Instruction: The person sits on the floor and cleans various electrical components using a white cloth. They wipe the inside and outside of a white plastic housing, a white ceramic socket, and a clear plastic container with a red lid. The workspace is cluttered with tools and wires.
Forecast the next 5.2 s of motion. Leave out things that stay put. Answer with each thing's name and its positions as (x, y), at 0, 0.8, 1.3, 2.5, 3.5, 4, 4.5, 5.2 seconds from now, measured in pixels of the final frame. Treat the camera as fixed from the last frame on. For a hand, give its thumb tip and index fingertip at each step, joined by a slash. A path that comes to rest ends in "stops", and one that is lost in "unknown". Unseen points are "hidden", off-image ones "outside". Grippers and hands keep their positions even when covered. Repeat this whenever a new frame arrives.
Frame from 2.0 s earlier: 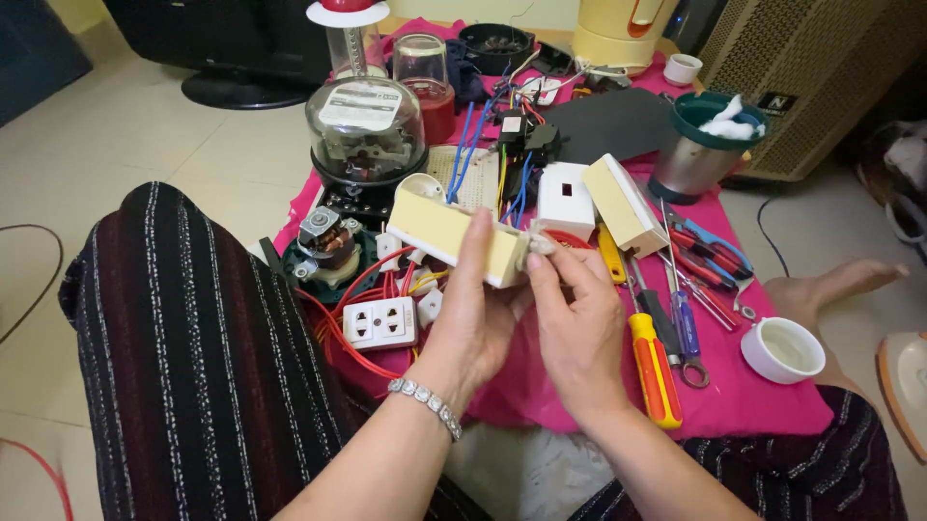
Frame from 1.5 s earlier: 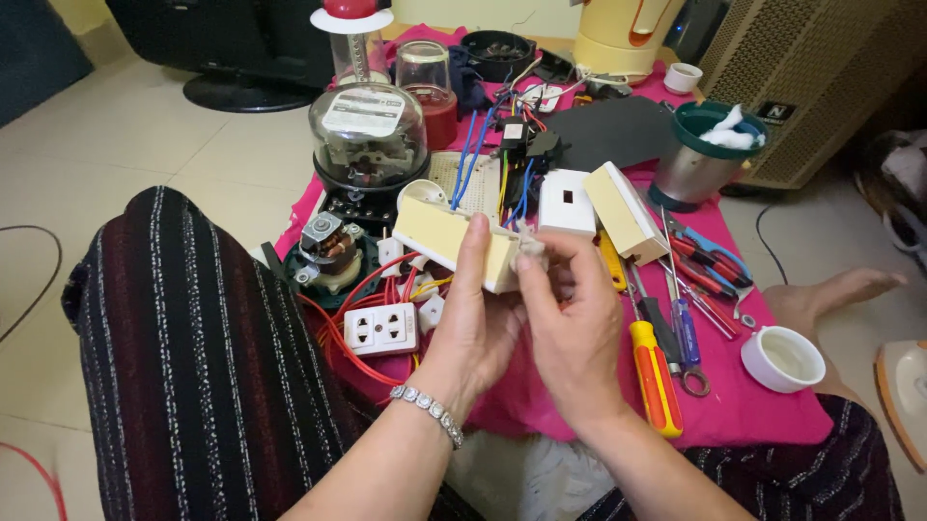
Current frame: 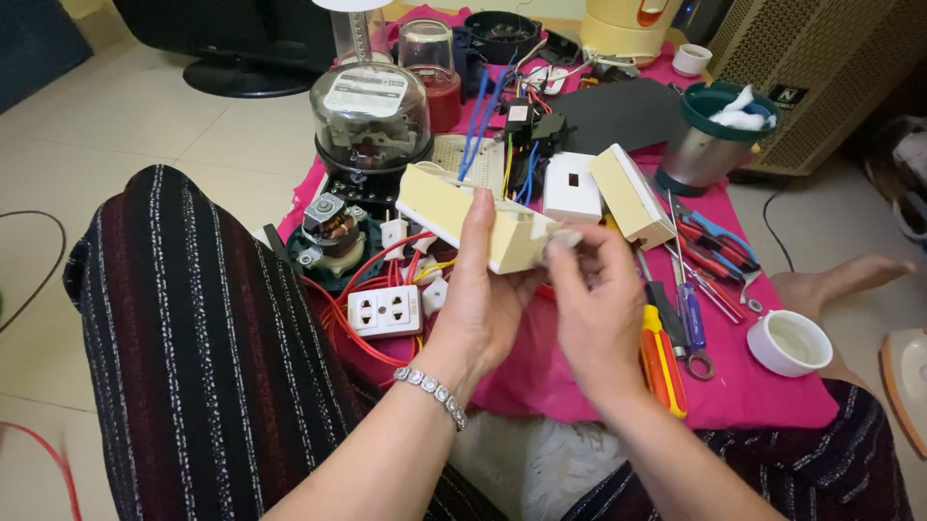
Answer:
cream plastic switch housing with blue wires: (472, 220) (468, 221) (468, 219) (464, 191) (502, 195) (570, 132) (538, 137) (476, 157)
small crumpled white cloth: (562, 240) (544, 258) (536, 261) (568, 281) (578, 269) (626, 186) (609, 205) (587, 231)
white round lamp socket with yellow wires: (422, 178) (422, 178) (422, 178) (422, 178) (422, 178) (422, 178) (422, 178) (502, 189)
left hand: (475, 186)/(513, 202) (473, 190)/(512, 206) (461, 189)/(510, 206) (483, 181)/(467, 188) (449, 186)/(502, 185) (494, 198)/(488, 198) (511, 214)/(520, 203) (503, 219)/(517, 211)
right hand: (552, 246)/(560, 232) (529, 267)/(540, 252) (520, 269)/(544, 242) (564, 239)/(551, 232) (531, 265)/(542, 214) (570, 181)/(596, 179) (551, 181)/(552, 164) (528, 199)/(530, 188)

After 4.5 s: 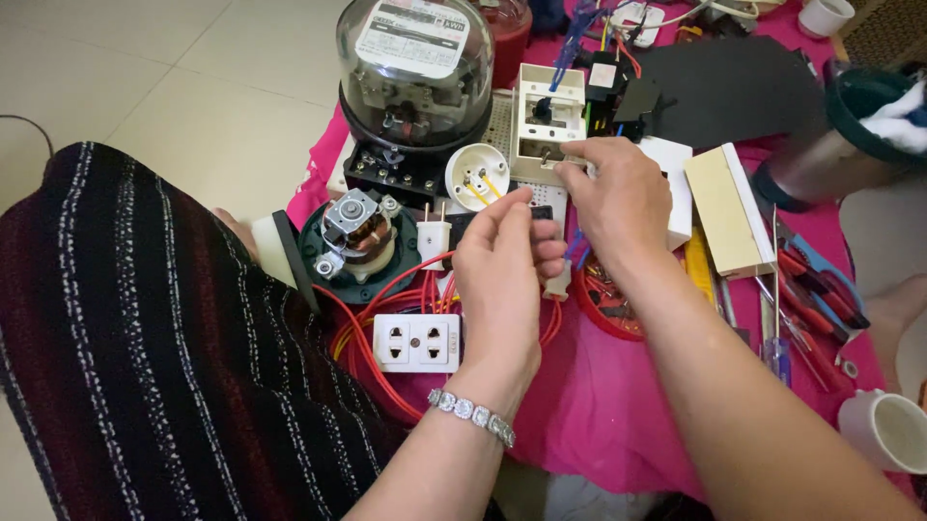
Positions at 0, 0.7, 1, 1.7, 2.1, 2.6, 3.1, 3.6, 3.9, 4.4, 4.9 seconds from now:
cream plastic switch housing with blue wires: (549, 123) (482, 147) stops
small crumpled white cloth: (628, 197) (603, 225) (593, 237) (589, 194) (570, 235) (584, 218) (607, 212) (589, 210) (597, 203) (581, 220) (586, 221)
white round lamp socket with yellow wires: (477, 177) (510, 182) (529, 213) (540, 217) (528, 222) (537, 224) (577, 259) (539, 230) (555, 239) (541, 246) (553, 260)
left hand: (521, 210)/(531, 196) (512, 215)/(527, 205) (485, 206)/(533, 241) (555, 239)/(509, 197) (553, 244)/(504, 194) (557, 242)/(511, 200) (593, 281)/(563, 219) (556, 260)/(516, 208) (569, 255)/(532, 224) (558, 271)/(526, 210) (565, 290)/(552, 219)
right hand: (564, 170)/(564, 150) (538, 189)/(540, 177) (561, 232)/(562, 210) (589, 202)/(596, 149) (550, 257)/(559, 234) (572, 236)/(582, 219) (605, 232)/(596, 218) (585, 225)/(594, 209) (588, 220)/(594, 206) (578, 233)/(580, 209) (565, 235)/(565, 219)

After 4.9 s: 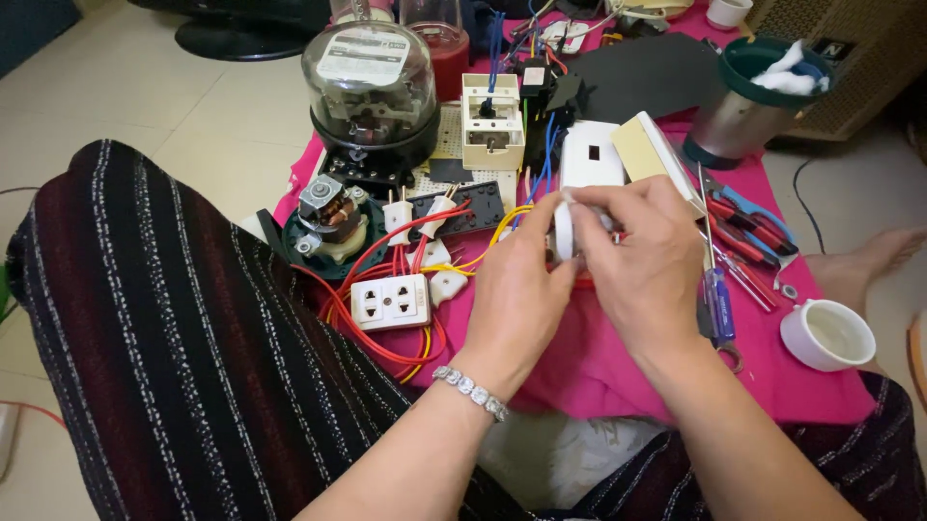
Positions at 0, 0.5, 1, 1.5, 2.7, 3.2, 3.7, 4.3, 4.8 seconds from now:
small crumpled white cloth: (597, 199) (601, 200) (604, 201) (562, 221) hidden (602, 203) (619, 194) (575, 194) (545, 210)
white round lamp socket with yellow wires: (568, 232) (553, 223) (572, 219) (532, 207) (566, 224) (586, 246) (558, 224) (548, 213) (511, 206)
left hand: (574, 270)/(562, 197) (557, 260)/(550, 189) (550, 265)/(560, 196) (547, 234)/(495, 182) (572, 231)/(537, 206) (636, 278)/(565, 186) (597, 252)/(544, 183) (564, 173)/(547, 183) (530, 182)/(495, 184)
right hand: (576, 213)/(576, 196) (560, 217)/(553, 194) (568, 193)/(577, 198) (568, 207)/(561, 205) (589, 197)/(584, 178) (584, 200)/(578, 184) (585, 195)/(587, 174) (568, 203)/(570, 185) (543, 226)/(552, 201)

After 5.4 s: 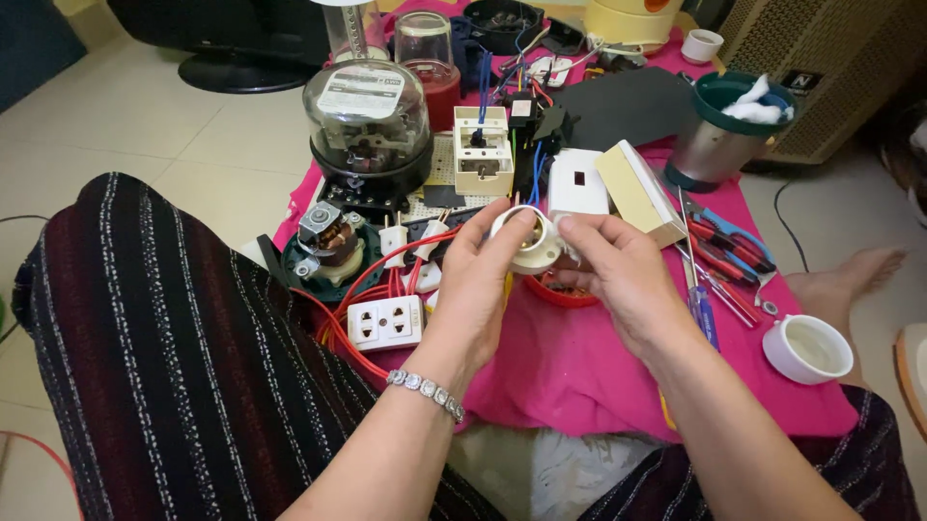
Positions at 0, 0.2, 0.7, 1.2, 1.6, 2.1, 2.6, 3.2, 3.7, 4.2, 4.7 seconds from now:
small crumpled white cloth: (566, 249) (559, 255) (551, 253) (556, 232) (529, 261) (553, 233) (506, 270) (555, 280) (538, 271) (511, 276) (530, 265)
white round lamp socket with yellow wires: (526, 240) (514, 233) (512, 234) (521, 256) (489, 244) (534, 271) (472, 240) (516, 265) (495, 259) (471, 242) (491, 256)
left hand: (531, 208)/(502, 199) (521, 205)/(496, 200) (529, 210)/(489, 199) (542, 202)/(513, 214) (516, 201)/(478, 207) (571, 236)/(537, 233) (461, 192)/(447, 216) (544, 222)/(517, 233) (509, 207)/(489, 225) (483, 202)/(463, 219) (508, 208)/(484, 224)
right hand: (555, 218)/(553, 223) (549, 226)/(548, 234) (544, 227)/(536, 232) (540, 229)/(533, 227) (531, 237)/(512, 245) (553, 234)/(554, 232) (500, 255)/(501, 246) (536, 244)/(534, 245) (528, 250)/(526, 250) (484, 285)/(481, 273) (529, 253)/(525, 250)

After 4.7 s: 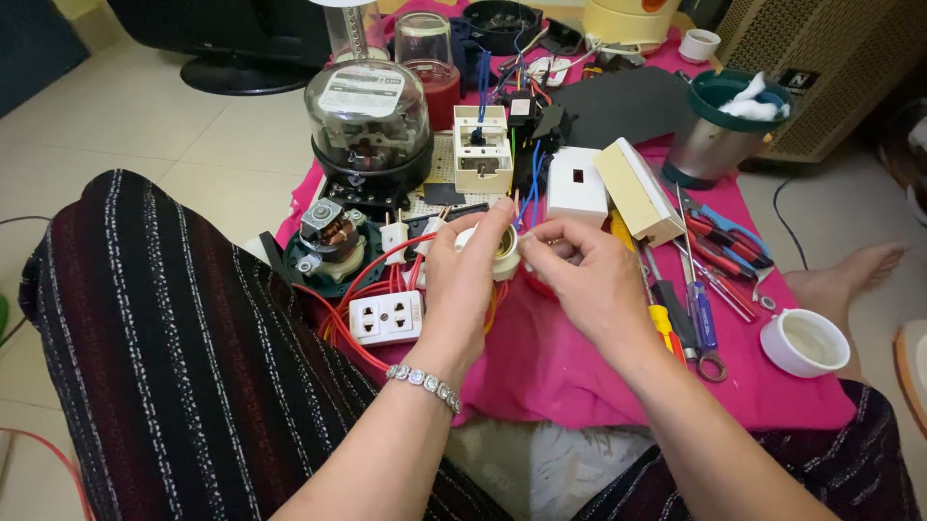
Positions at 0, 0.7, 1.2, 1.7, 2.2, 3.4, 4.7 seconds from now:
small crumpled white cloth: (530, 260) (510, 265) (528, 265) (520, 271) (527, 270) (517, 233) (552, 256)
white round lamp socket with yellow wires: (491, 252) (485, 237) (497, 242) (488, 237) (494, 241) (497, 241) (511, 240)
left hand: (508, 204)/(485, 220) (471, 175)/(469, 208) (520, 213)/(500, 224) (519, 206)/(504, 222) (519, 205)/(504, 235) (496, 198)/(516, 220) (534, 210)/(516, 243)
right hand: (529, 249)/(525, 246) (519, 238)/(508, 251) (529, 237)/(528, 238) (512, 247)/(507, 233) (520, 247)/(517, 247) (518, 242)/(517, 226) (548, 229)/(548, 235)

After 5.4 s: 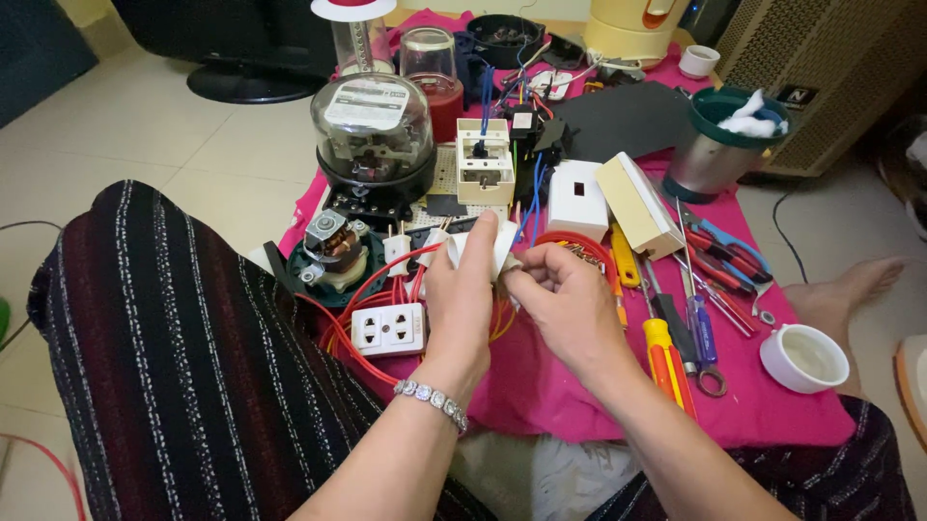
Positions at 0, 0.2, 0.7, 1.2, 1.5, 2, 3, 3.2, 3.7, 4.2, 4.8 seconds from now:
small crumpled white cloth: (511, 271) (518, 284) (513, 292) (518, 293) (508, 286) (502, 276) (504, 277) (501, 271) (499, 271) (504, 266) (510, 274)
left hand: (501, 214)/(480, 237) (495, 218)/(479, 240) (489, 222)/(456, 238) (500, 216)/(495, 244) (492, 209)/(494, 236) (499, 209)/(486, 231) (505, 210)/(484, 236) (491, 207)/(476, 232) (495, 198)/(485, 227) stops
right hand: (511, 281)/(510, 269) (511, 274)/(507, 274) (502, 276)/(503, 281) (505, 273)/(497, 271) (505, 273)/(497, 267) (505, 285)/(497, 286) (509, 288)/(502, 288) (500, 281)/(492, 286) (502, 284)/(494, 281) (501, 279)/(493, 280) (508, 278)/(500, 283)

